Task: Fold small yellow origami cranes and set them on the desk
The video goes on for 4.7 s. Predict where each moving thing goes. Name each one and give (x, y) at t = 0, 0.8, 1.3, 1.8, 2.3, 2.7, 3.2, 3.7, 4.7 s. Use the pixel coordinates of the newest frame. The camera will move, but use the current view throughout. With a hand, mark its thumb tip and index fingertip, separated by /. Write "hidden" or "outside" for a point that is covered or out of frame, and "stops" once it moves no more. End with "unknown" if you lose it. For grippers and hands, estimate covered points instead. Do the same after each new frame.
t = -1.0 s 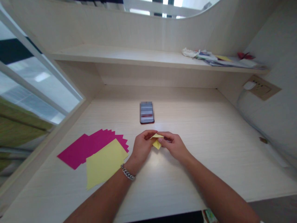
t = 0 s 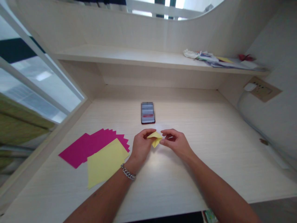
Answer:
left hand: (156, 138)/(156, 131) (159, 139)/(160, 133) (161, 138)/(162, 134) (163, 139)/(164, 132) (164, 140)/(163, 131) (165, 142)/(164, 133) (162, 139)/(163, 133) (162, 141)/(162, 132) (164, 140)/(165, 143)
right hand: (161, 142)/(161, 133) (164, 137)/(160, 134) (163, 138)/(160, 134) (163, 136)/(160, 133) (163, 136)/(161, 134) (163, 136)/(161, 135) (163, 138)/(161, 134) (163, 141)/(161, 136) (164, 138)/(162, 137)

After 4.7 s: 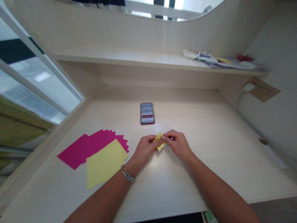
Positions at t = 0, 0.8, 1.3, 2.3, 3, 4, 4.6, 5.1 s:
small folded yellow origami paper: (159, 142) (161, 145) (161, 146) (162, 149) (158, 140) (162, 137) (163, 139) (162, 140)
left hand: (163, 141)/(164, 143) (164, 145)/(165, 148) (164, 147)/(163, 151) (166, 148)/(165, 153) (161, 139)/(162, 140) (158, 135)/(161, 133) (163, 139)/(163, 136) (162, 137)/(163, 136)

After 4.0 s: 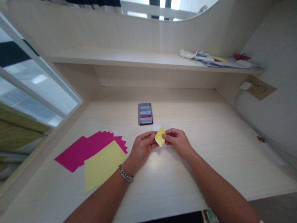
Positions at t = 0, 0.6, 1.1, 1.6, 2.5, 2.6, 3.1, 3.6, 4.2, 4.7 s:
small folded yellow origami paper: (160, 137) (161, 140) (160, 140) (161, 140) (161, 144) (161, 145) (162, 147) (162, 149) (163, 149) (159, 141)
left hand: (156, 135)/(159, 133) (161, 139)/(161, 137) (160, 138)/(161, 136) (161, 139)/(162, 138) (162, 142)/(162, 141) (162, 142)/(162, 141) (163, 145)/(164, 146) (163, 145)/(164, 146) (164, 147)/(165, 149) (160, 138)/(161, 135)
right hand: (163, 136)/(164, 135) (162, 138)/(162, 138) (162, 138)/(161, 138) (162, 138)/(160, 139) (161, 139)/(161, 141) (160, 140)/(162, 141) (161, 140)/(160, 140) (161, 140)/(160, 140) (162, 136)/(163, 139) (160, 139)/(162, 138)

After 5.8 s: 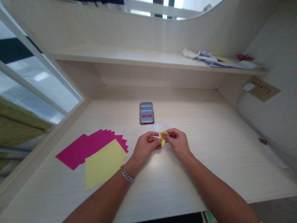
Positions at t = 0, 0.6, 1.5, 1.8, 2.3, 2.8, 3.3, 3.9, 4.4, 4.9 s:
left hand: (162, 140)/(160, 136) (164, 140)/(163, 140) (165, 141)/(164, 136) (165, 146)/(164, 135) (166, 143)/(165, 137) (163, 142)/(163, 134) (161, 139)/(160, 132) (158, 137)/(159, 134) (161, 138)/(159, 134) (162, 141)/(163, 143)
right hand: (162, 136)/(164, 135) (164, 133)/(165, 133) (166, 132)/(167, 132) (167, 131)/(168, 131) (164, 134)/(165, 134) (164, 134)/(166, 133) (162, 138)/(163, 136) stops

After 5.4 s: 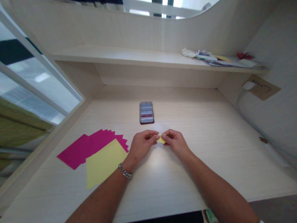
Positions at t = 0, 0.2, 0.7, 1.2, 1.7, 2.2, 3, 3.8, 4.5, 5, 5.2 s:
small folded yellow origami paper: (161, 140) (161, 140) (160, 138) (160, 139) (160, 139) (161, 139) (160, 136) (159, 134) (161, 138) (163, 143) (164, 144)
left hand: (159, 137)/(159, 135) (158, 137)/(158, 133) (158, 137)/(157, 131) (159, 138)/(157, 132) (160, 140)/(159, 135) (160, 142)/(160, 136) (160, 139)/(160, 135) (158, 137)/(158, 133) (162, 138)/(161, 136) stops
right hand: (162, 136)/(162, 139) (162, 136)/(162, 138) (162, 135)/(162, 137) (162, 137)/(161, 135) (161, 139)/(162, 135) (162, 139)/(163, 135) (163, 138)/(162, 136) (163, 138)/(161, 135) (163, 136)/(162, 135) (162, 136)/(161, 133) (162, 136)/(161, 133)

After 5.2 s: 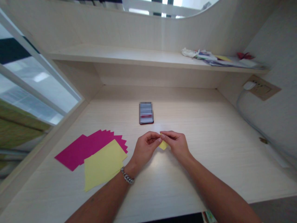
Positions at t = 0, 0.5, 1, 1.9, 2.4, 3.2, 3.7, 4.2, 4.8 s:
small folded yellow origami paper: (163, 144) (162, 144) (162, 146) (161, 138) (160, 137) (165, 145) (164, 144) (159, 139) (159, 133)
left hand: (162, 140)/(161, 137) (162, 139)/(160, 136) (162, 142)/(161, 135) (163, 142)/(161, 137) (164, 144)/(161, 137) (166, 143)/(165, 145) (164, 142)/(164, 144) (160, 137)/(160, 138) (159, 137)/(157, 131)
right hand: (162, 137)/(160, 133) (161, 137)/(162, 136) (162, 137)/(166, 135) (162, 136)/(163, 138) (161, 137)/(162, 139) (162, 136)/(164, 139) (163, 135)/(163, 137) (160, 138)/(161, 139) (162, 136)/(162, 129)

